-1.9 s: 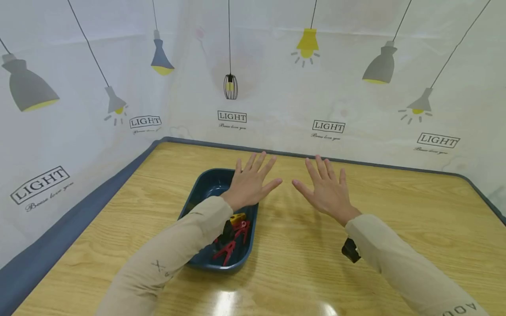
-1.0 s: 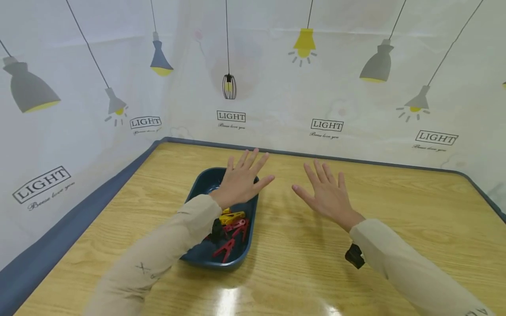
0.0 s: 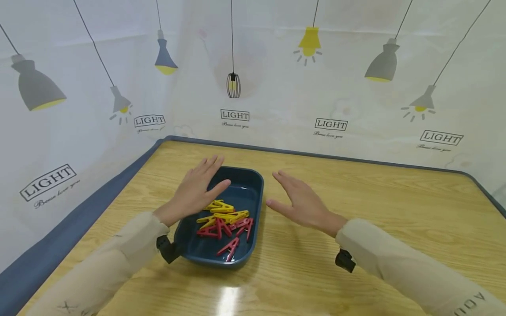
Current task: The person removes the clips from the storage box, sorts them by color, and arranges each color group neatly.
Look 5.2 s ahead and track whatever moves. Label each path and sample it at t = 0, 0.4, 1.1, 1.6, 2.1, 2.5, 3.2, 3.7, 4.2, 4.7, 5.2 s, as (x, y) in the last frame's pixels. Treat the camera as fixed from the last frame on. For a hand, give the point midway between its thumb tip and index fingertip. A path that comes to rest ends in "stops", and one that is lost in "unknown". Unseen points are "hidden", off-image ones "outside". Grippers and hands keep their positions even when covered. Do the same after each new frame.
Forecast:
yellow plastic clip: (224, 208) (224, 208) (224, 208) (224, 208) (224, 208) (221, 207) (223, 202) (235, 193) (265, 184) (281, 193) (284, 200)
left hand: (229, 170) (212, 180) (200, 194) stops
right hand: (271, 185) (254, 190) (233, 199) (228, 198) (225, 201) (221, 203) (222, 201) (235, 192) (262, 184) (279, 192) (280, 198)

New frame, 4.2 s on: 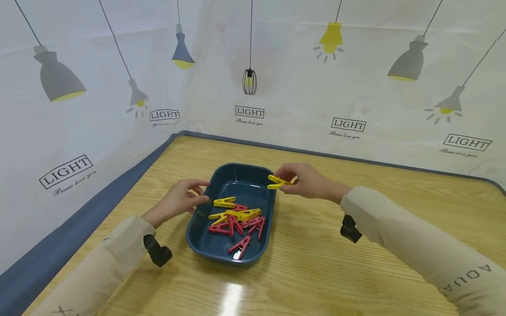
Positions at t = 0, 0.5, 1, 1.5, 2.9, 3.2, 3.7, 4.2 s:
yellow plastic clip: (279, 183) (295, 193) (297, 200) (295, 203) (293, 202) (293, 202) (292, 202) (289, 200)
right hand: (277, 183) (292, 192) (293, 198) (290, 201) (294, 198) (296, 197) (295, 196) (292, 194)

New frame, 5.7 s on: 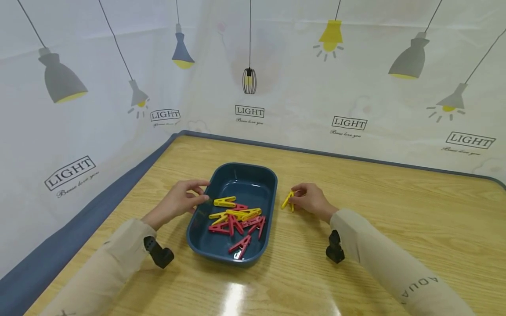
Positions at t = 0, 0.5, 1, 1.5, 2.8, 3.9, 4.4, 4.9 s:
right hand: (290, 193) (289, 188) (269, 184) (243, 183) (226, 197) stops

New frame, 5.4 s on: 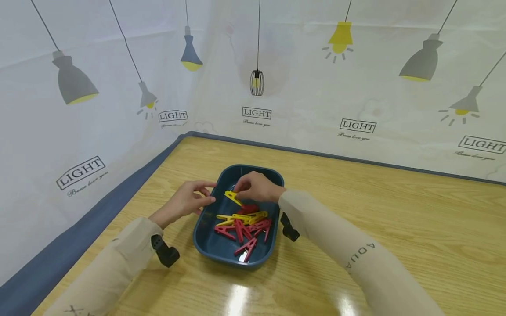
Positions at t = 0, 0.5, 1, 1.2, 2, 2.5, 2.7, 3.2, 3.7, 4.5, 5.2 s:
yellow plastic clip: (233, 197) (242, 184) (275, 181) (293, 184) (314, 204) stops
right hand: (236, 194) (246, 182) (279, 179) (295, 183) (315, 200) stops

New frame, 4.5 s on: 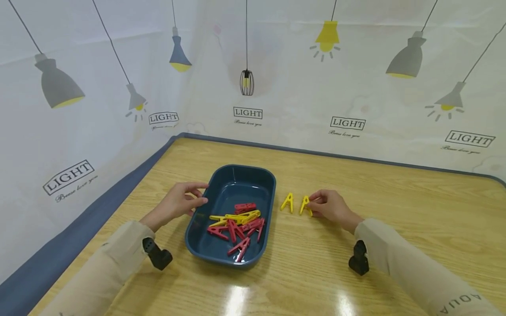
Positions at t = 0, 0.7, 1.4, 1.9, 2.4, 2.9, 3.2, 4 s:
right hand: (306, 201) (308, 198) (284, 190) (252, 201) (238, 209) (234, 211) stops

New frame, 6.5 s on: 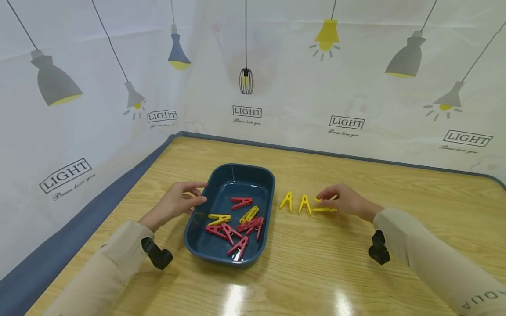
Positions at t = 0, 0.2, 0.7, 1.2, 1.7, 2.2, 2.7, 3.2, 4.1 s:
right hand: (316, 198) (317, 200) (317, 201) (319, 199) (324, 204) (325, 203) (325, 199) (327, 200) (320, 199)

